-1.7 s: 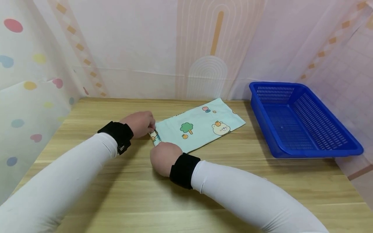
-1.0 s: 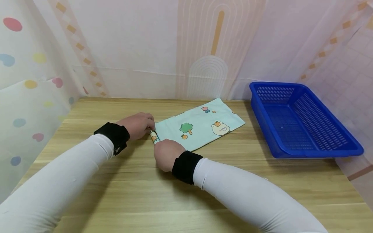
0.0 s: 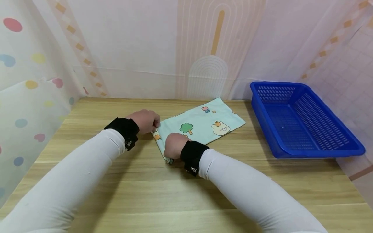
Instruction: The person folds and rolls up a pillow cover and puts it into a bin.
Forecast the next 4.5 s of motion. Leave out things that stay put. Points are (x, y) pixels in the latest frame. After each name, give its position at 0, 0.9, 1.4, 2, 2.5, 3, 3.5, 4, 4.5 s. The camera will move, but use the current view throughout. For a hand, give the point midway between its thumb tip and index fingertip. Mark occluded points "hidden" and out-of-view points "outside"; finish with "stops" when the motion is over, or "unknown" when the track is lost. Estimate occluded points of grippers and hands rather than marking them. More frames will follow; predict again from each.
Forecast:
right hand: (161, 154) (158, 157) (164, 155) (168, 151) (166, 152) (166, 157) (164, 158) (165, 157) (169, 154)

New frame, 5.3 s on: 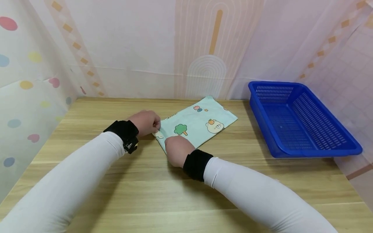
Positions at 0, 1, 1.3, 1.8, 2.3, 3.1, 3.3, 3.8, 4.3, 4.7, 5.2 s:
mint green cartoon-print pillow cover: (195, 126) (193, 126) (189, 126) (189, 130) (195, 133) (194, 132) (194, 132) (194, 132) (192, 133) stops
left hand: (148, 131) (144, 137) (142, 144) (159, 162) (174, 167) (173, 162) (173, 162) (174, 160) (171, 162) (168, 159) (168, 156)
right hand: (162, 152) (163, 156) (170, 158) (194, 161) (211, 163) (208, 160) (208, 159) (208, 159) (204, 164) (200, 162) (198, 158)

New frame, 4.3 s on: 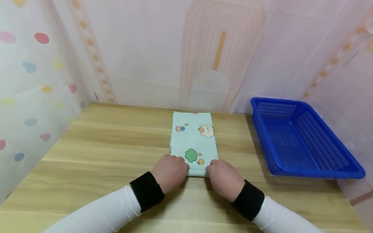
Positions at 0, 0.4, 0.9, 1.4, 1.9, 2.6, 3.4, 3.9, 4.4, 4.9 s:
left hand: (170, 170) (167, 168) (169, 165) (168, 164) (169, 163) (168, 162) (168, 163) (167, 162) (169, 161) (170, 160)
right hand: (203, 175) (199, 173) (198, 169) (198, 168) (197, 164) (197, 163) (196, 166) (196, 166) stops

